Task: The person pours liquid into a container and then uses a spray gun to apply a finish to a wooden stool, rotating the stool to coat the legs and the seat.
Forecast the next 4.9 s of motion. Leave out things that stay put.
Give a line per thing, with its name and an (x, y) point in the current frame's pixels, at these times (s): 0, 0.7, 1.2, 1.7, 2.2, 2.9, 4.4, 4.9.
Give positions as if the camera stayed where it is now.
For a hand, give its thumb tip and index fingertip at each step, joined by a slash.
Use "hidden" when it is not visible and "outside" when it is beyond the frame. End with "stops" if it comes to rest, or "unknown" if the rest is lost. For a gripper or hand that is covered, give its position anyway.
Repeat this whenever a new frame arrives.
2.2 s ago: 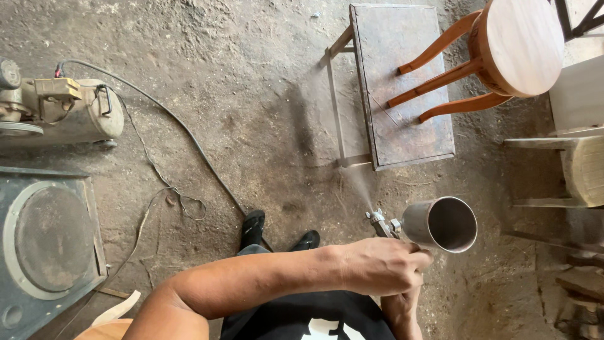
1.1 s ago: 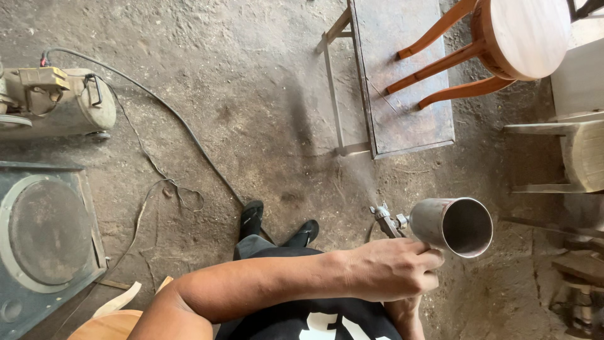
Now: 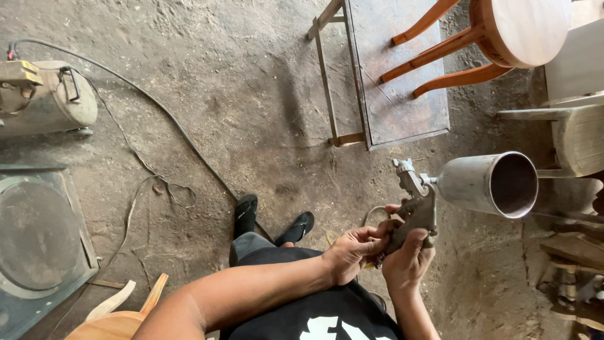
metal spray gun with paint cup: (447, 191) (445, 209) (432, 212) (432, 214) (430, 216) (427, 214) (393, 210) (386, 199)
left hand: (379, 239)/(384, 236) (387, 248)/(382, 230) (418, 280)/(406, 251) (420, 286)/(407, 255) (418, 286)/(403, 257) (414, 282)/(401, 255) (227, 284)/(224, 260) (254, 301)/(259, 279)
right hand: (423, 237)/(405, 207) (408, 241)/(402, 238) (409, 264)/(402, 254) (407, 267)/(403, 258) (407, 266)/(400, 257) (405, 264)/(399, 254) (379, 226)/(370, 224) (377, 217)/(368, 214)

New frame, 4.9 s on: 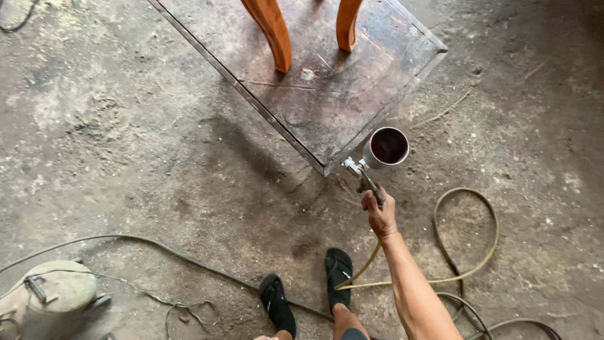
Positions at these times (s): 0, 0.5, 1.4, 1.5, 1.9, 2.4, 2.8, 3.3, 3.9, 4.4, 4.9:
metal spray gun with paint cup: (372, 161) (376, 158) (364, 157) (366, 157) (389, 183) (402, 220) (384, 235) (379, 209) (380, 205) (375, 207) (331, 254)
left hand: (290, 332)/(284, 310) (294, 319)/(286, 293) (376, 226)/(369, 212) (376, 225)/(369, 212) (358, 258)/(349, 236) (313, 299)/(307, 274) outside outside/(343, 339) outside/(343, 330) (349, 335)/(348, 323) outside
right hand: (368, 189)/(361, 188) (371, 188)/(370, 193) (362, 188)/(356, 190) (362, 186)/(360, 192) (380, 219)/(375, 214) (403, 270)/(390, 256) (402, 276)/(389, 254) (393, 260)/(392, 239) (396, 247)/(398, 230) (393, 248)/(392, 232) (342, 288)/(342, 273)

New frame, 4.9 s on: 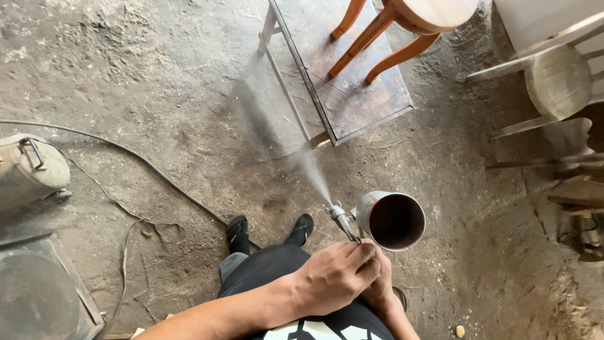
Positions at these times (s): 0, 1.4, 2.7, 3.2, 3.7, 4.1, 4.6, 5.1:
metal spray gun with paint cup: (366, 219) (370, 217) (365, 189) (356, 181) (354, 185) (353, 185) stops
left hand: (365, 277)/(370, 262) (371, 276)/(376, 263) (330, 264)/(326, 242) (340, 232)/(339, 224) (341, 228)/(340, 221) (340, 230)/(337, 229) stops
right hand: (352, 259)/(356, 247) (369, 252)/(368, 238) (350, 215)/(340, 216) (353, 199)/(341, 198) stops

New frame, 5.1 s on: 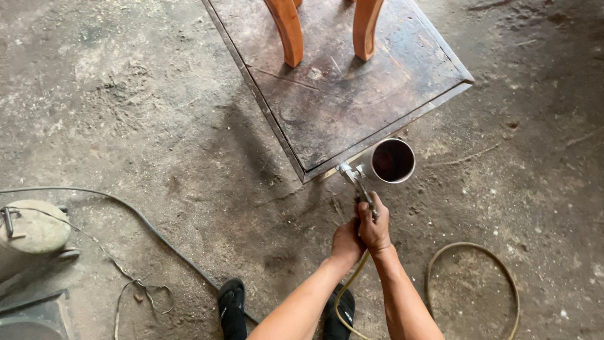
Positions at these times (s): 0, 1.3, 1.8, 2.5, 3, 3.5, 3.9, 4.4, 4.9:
metal spray gun with paint cup: (369, 170) (400, 151) (401, 166) (432, 182) (540, 276) outside outside outside outside
left hand: (366, 229)/(363, 226) (376, 214)/(376, 211) (381, 234)/(381, 230) (383, 255)/(380, 244) (337, 306)/(335, 287) (386, 303)/(386, 284) (575, 322)/(571, 297) outside outside
right hand: (362, 200)/(356, 198) (387, 178)/(377, 175) (386, 199)/(376, 198) (406, 220)/(403, 212) (510, 327)/(475, 306) outside outside outside outside

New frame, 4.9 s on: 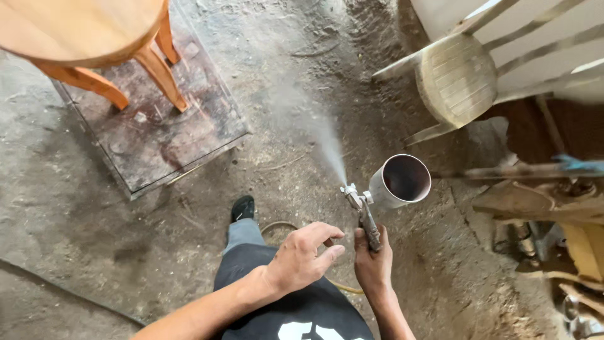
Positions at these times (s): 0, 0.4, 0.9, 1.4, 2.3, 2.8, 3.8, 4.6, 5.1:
metal spray gun with paint cup: (379, 194) (417, 152) (429, 105) (457, 92) (429, 119) (435, 121) (433, 122) (425, 127) (420, 126)
left hand: (339, 251)/(340, 235) (380, 200)/(377, 190) (410, 166)/(408, 164) (426, 163)/(429, 160) (440, 157)/(443, 150) (451, 156)/(458, 145) (451, 156)/(454, 148) (442, 162)/(451, 150) (440, 158)/(447, 147)
right hand: (359, 229)/(362, 228) (398, 188)/(396, 192) (420, 142)/(417, 152) (451, 126)/(437, 129) (422, 171)/(423, 166) (425, 176)/(429, 175) (422, 177)/(425, 173) (419, 177)/(423, 165) (421, 169)/(419, 154)

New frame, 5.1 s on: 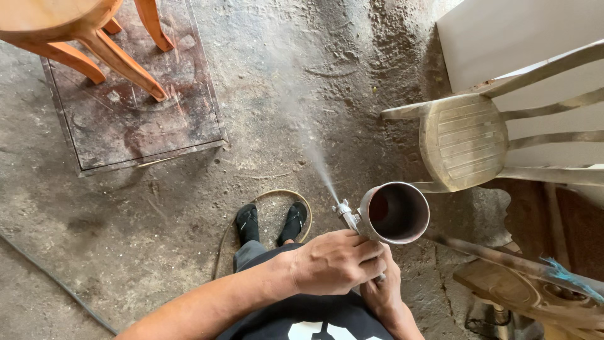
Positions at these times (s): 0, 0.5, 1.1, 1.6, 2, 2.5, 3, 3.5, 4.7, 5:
metal spray gun with paint cup: (368, 216) (369, 211) (362, 221) (360, 223) (360, 223) (359, 223) (359, 222) (361, 222) (330, 224) (306, 292)
left hand: (367, 272)/(376, 265) (367, 273)/(377, 265) (366, 278)/(370, 267) (366, 277)/(369, 269) (367, 277)/(370, 271) (366, 278)/(370, 270) (368, 276)/(369, 269) (370, 275)/(372, 269) (353, 251)/(339, 237) (341, 302)/(313, 292)
right hand: (361, 259)/(365, 241) (364, 257)/(368, 240) (361, 263)/(366, 249) (360, 265)/(367, 246) (361, 265)/(366, 244) (362, 265)/(366, 245) (362, 264)/(366, 247) (366, 265)/(368, 248) (350, 267)/(342, 241) (349, 311)/(327, 301)

